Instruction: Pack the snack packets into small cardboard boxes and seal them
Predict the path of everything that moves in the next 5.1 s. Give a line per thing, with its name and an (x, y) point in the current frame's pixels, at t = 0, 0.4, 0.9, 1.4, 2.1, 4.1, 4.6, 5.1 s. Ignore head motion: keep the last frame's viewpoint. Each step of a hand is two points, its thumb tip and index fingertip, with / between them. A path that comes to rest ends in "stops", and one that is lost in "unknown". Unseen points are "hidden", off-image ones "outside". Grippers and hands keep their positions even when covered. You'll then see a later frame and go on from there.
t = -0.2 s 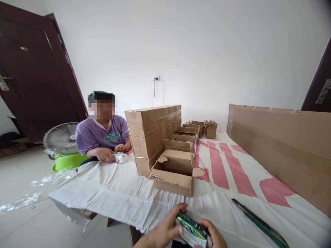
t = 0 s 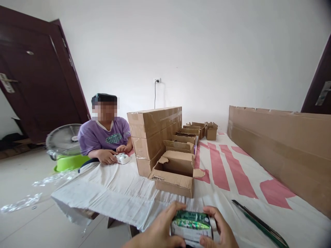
green and white snack packet: (192, 227) (185, 150) (186, 219) (173, 199) stops
left hand: (185, 246)/(185, 207) (178, 161)/(180, 143) (179, 235)/(181, 206) (168, 206)/(168, 189) (160, 189)/(154, 181) (158, 190)/(155, 182) (158, 190)/(156, 185) (157, 190)/(155, 186)
right hand: (202, 234)/(202, 206) (189, 157)/(192, 145) (195, 235)/(188, 209) (180, 209)/(177, 193) (180, 204)/(187, 191) unknown

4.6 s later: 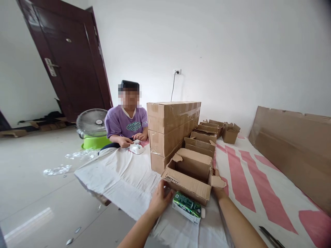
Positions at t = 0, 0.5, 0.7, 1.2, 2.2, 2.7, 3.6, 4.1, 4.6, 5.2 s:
green and white snack packet: (187, 207) (187, 207) (187, 207) (183, 204) (181, 187) (182, 189) stops
small open cardboard box: (190, 175) (189, 177) (189, 177) (193, 176) (192, 167) stops
left hand: (171, 191)/(169, 184) (170, 190)/(168, 185) (170, 190)/(168, 185) (171, 190)/(170, 185) (171, 192)/(172, 191) (170, 192)/(172, 191) (170, 192)/(172, 191) (170, 192)/(172, 192) (172, 190)/(172, 191) (174, 190)/(173, 188)

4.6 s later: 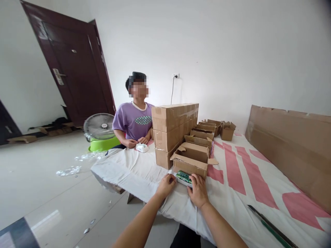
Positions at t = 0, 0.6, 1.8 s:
left hand: (175, 179)/(175, 180) (177, 179)/(175, 177) (180, 185)/(177, 174)
right hand: (190, 185)/(188, 176) (192, 185)/(192, 176) (193, 194)/(195, 183)

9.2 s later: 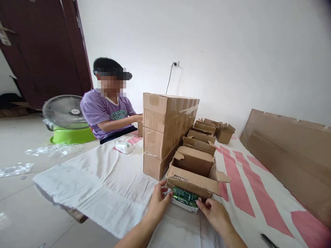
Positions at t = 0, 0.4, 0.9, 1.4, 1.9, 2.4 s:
left hand: (172, 190)/(167, 182) (175, 194)/(173, 183) (174, 201)/(175, 190) (174, 206)/(174, 189) stops
right hand: (198, 199)/(206, 214) (199, 198)/(199, 206) (194, 212)/(199, 204) stops

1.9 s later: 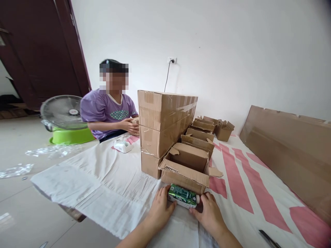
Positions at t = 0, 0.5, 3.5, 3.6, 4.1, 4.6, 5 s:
small taped cardboard box: hidden hidden (183, 219) (187, 222) (176, 225) (172, 222) (173, 230)
green utility knife: (268, 239) (268, 239) (268, 239) (268, 239) (268, 239) (268, 239) (277, 245)
right hand: (194, 208)/(197, 202) (193, 208)/(197, 202) outside/(214, 231) outside/(215, 232) outside/(211, 230) (257, 238)/(252, 225) (272, 239)/(276, 238)

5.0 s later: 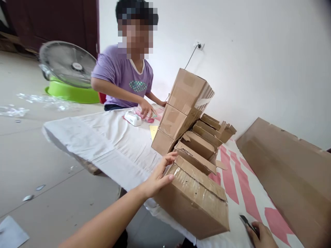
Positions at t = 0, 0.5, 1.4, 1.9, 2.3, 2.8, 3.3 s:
small taped cardboard box: (192, 198) (193, 199) (191, 199) (194, 202) (198, 205) stops
green utility knife: (251, 228) (223, 180) hidden hidden hidden hidden (257, 226)
left hand: (173, 176)/(176, 160) (174, 177)/(179, 163) (175, 178)/(179, 166) (179, 183)/(183, 172) (180, 186)/(184, 174) stops
right hand: (248, 224)/(250, 224) (219, 177)/(208, 165) (207, 182)/(202, 187) (212, 191)/(209, 193) (220, 195)/(216, 199) (235, 203)/(228, 208) (246, 218)/(242, 213)

